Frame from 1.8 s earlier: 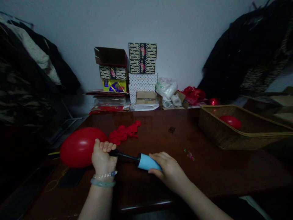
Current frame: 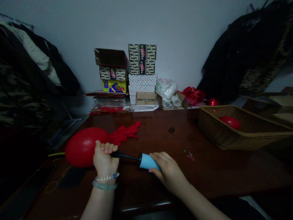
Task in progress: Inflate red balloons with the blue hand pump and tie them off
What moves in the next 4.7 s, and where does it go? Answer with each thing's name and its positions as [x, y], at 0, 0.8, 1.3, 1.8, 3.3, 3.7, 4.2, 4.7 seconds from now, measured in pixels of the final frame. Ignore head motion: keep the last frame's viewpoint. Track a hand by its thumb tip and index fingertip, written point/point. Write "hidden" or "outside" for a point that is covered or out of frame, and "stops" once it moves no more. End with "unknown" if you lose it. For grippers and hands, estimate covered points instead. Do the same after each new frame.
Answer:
inflated red balloon: [86, 147] [94, 143] [86, 148] [101, 146] [103, 144] [93, 144] [83, 147] [102, 146]
left hand: [101, 138]/[102, 150] [113, 137]/[114, 150] [104, 139]/[105, 151] [116, 139]/[118, 151] [115, 139]/[118, 151] [110, 137]/[110, 149] [99, 140]/[101, 151] [115, 140]/[119, 151]
right hand: [150, 169]/[148, 155] [147, 175]/[147, 157] [154, 172]/[152, 156] [149, 171]/[149, 157] [148, 171]/[148, 156] [145, 172]/[145, 157] [149, 170]/[148, 156] [149, 171]/[148, 157]

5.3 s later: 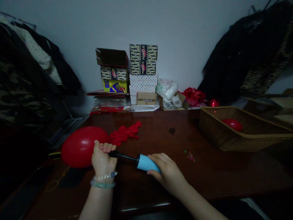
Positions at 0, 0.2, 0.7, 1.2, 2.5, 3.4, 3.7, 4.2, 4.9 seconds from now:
inflated red balloon: [84, 147] [76, 151] [103, 139] [86, 144] [87, 143] [96, 147] [97, 142] [74, 149] [102, 145]
left hand: [98, 138]/[101, 149] [99, 137]/[101, 149] [116, 137]/[120, 149] [104, 137]/[108, 148] [104, 137]/[106, 148] [114, 137]/[118, 148] [115, 137]/[118, 148] [97, 137]/[101, 148] [117, 138]/[122, 149]

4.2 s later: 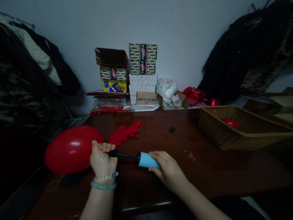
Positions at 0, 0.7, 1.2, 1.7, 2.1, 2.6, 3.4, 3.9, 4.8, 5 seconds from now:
inflated red balloon: [73, 150] [101, 145] [85, 146] [83, 150] [91, 146] [77, 144] [100, 144] [82, 145] [103, 144] [84, 139]
left hand: [96, 137]/[101, 148] [117, 138]/[121, 149] [108, 137]/[110, 148] [101, 138]/[105, 148] [114, 138]/[118, 148] [107, 135]/[109, 147] [115, 137]/[117, 148] [106, 135]/[109, 147] [118, 137]/[120, 148] [113, 136]/[115, 148]

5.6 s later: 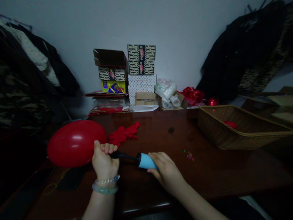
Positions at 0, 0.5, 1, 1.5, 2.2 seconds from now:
inflated red balloon: [76, 144] [93, 139] [78, 142] [90, 139] [89, 145]
left hand: [100, 139]/[103, 150] [113, 138]/[117, 151] [99, 138]/[102, 150] [108, 137]/[111, 150] [107, 138]/[109, 151]

